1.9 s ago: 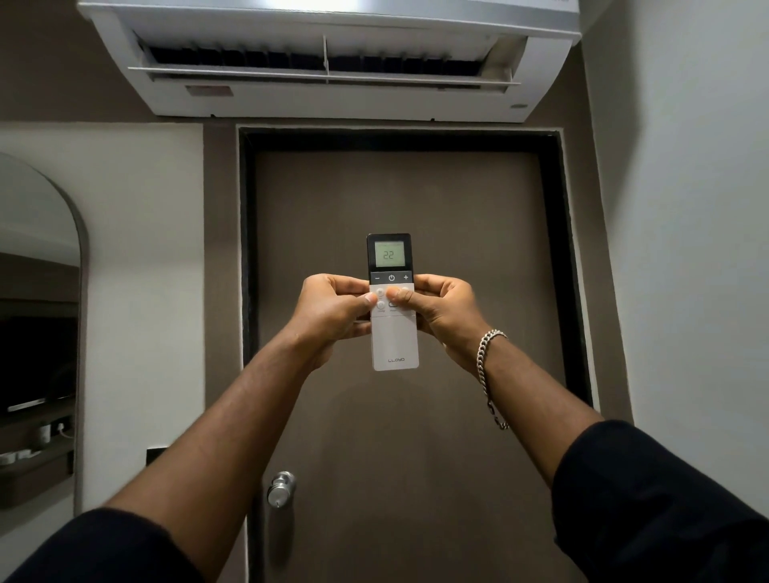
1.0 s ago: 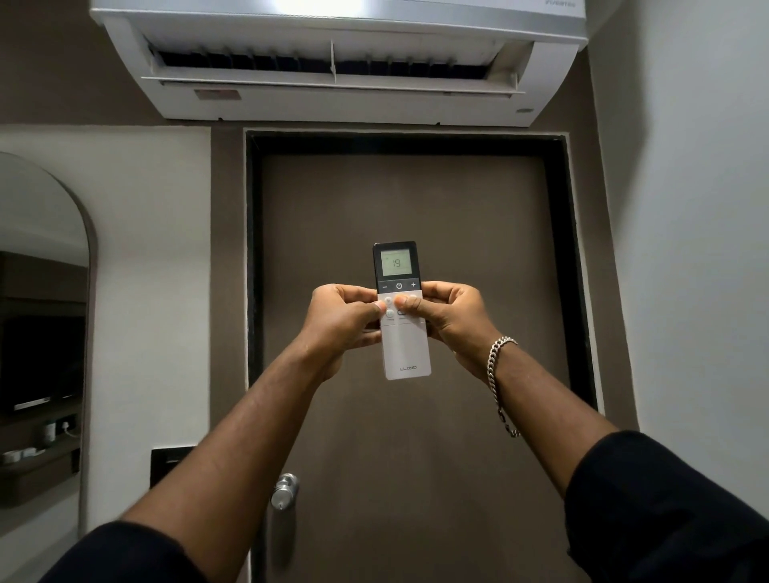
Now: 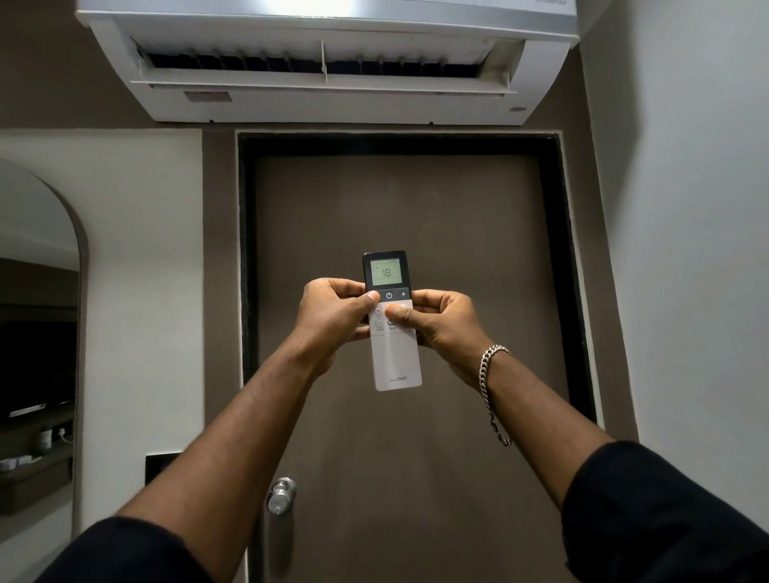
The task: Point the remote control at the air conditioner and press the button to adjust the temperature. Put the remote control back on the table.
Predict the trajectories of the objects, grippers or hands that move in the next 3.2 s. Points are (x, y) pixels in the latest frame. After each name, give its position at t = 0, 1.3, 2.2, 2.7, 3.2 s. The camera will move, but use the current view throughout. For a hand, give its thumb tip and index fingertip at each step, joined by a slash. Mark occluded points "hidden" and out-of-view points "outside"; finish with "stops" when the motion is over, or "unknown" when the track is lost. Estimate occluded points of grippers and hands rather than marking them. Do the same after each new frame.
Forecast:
white and black air conditioner remote: (392, 321) (392, 319) (417, 350) outside outside
left hand: (376, 292)/(372, 293) (376, 291)/(369, 291) (403, 333)/(404, 332) outside outside
right hand: (391, 311)/(395, 299) (390, 311)/(395, 300) (419, 352)/(424, 339) outside outside

